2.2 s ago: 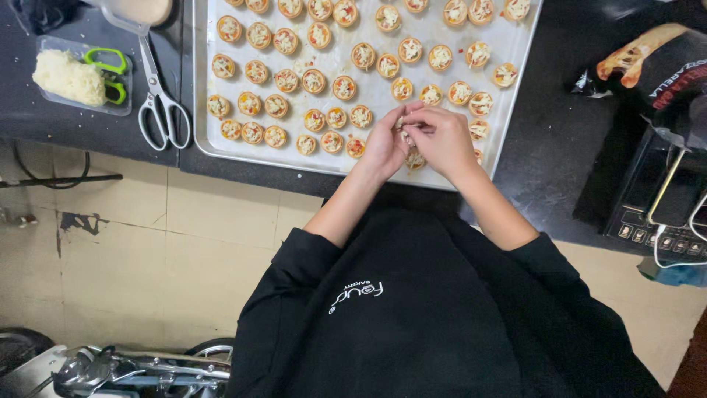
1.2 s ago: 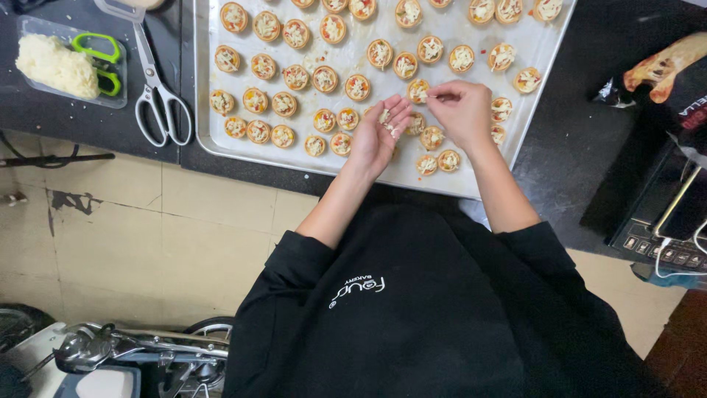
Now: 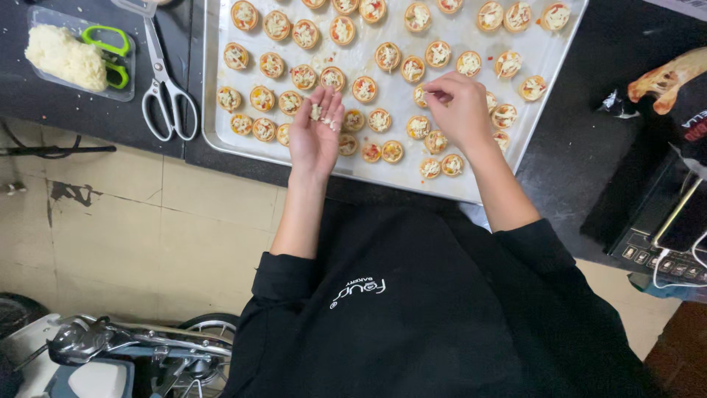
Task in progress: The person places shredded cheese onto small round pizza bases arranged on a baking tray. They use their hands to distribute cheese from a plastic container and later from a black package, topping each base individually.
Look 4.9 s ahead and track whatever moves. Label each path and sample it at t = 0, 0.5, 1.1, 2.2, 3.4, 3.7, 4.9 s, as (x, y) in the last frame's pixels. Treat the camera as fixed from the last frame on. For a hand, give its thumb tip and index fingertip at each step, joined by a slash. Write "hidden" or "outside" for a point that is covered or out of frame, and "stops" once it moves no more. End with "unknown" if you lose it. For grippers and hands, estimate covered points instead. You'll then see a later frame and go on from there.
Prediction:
handful of shredded cheese: (320, 116) (396, 119) (385, 127) hidden hidden hidden hidden
left hand: (306, 100)/(321, 91) (389, 98)/(414, 88) (371, 112)/(396, 98) (361, 144)/(361, 139) (366, 150)/(373, 133) (364, 153)/(373, 126) (357, 142)/(356, 138)
right hand: (428, 95)/(426, 88) (401, 131)/(399, 120) (382, 144)/(380, 118) (398, 139)/(396, 130) (387, 145)/(387, 135) (379, 153)/(380, 134) (381, 129)/(382, 126)

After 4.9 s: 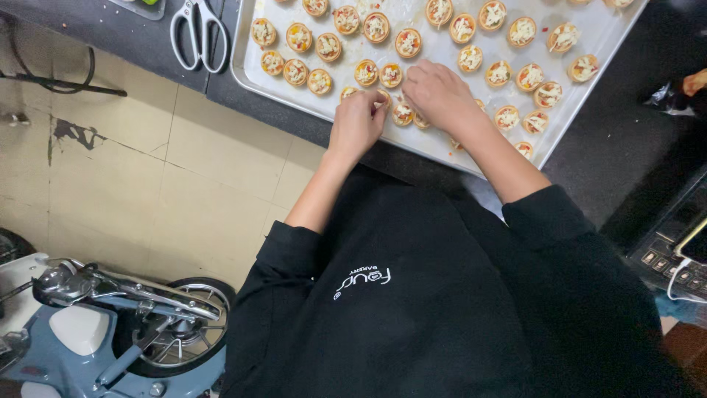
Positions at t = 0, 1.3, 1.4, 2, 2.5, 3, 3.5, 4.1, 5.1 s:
black mozzarella bag: (692, 94) outside outside outside (702, 100) outside outside stops
handful of shredded cheese: hidden hidden hidden hidden hidden hidden hidden (511, 146) (407, 144)
left hand: (384, 107)/(384, 102) (393, 116)/(388, 112) (383, 100)/(385, 96) (382, 109)/(402, 82) (434, 132)/(447, 111) (512, 148)/(522, 146) outside (529, 118)/(549, 130) (400, 129)/(419, 127)
right hand: (411, 97)/(412, 93) (706, 75)/(700, 62) (692, 85)/(684, 76) outside (683, 93)/(684, 90) (700, 94)/(704, 92) unknown

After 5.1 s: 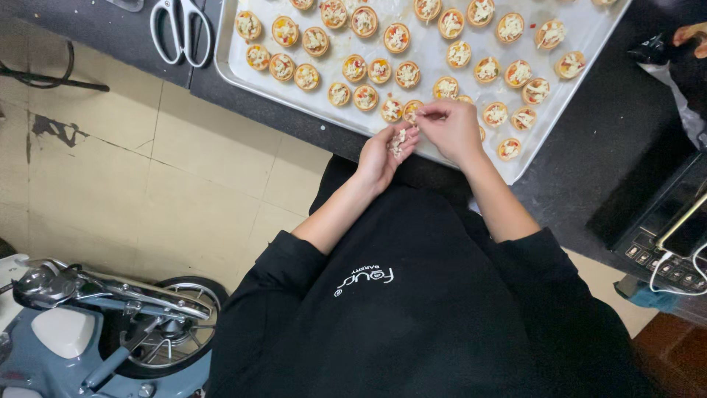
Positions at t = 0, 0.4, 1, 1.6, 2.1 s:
handful of shredded cheese: (398, 142) (399, 139) (396, 147) (379, 150) (373, 151)
left hand: (390, 126)/(410, 124) (392, 120)/(412, 119) (389, 131)/(408, 132) (370, 133)/(392, 134) (364, 134)/(386, 133)
right hand: (417, 119)/(418, 113) (421, 112)/(421, 107) (422, 106)/(423, 99) (432, 128)/(439, 117) (422, 132)/(431, 119)

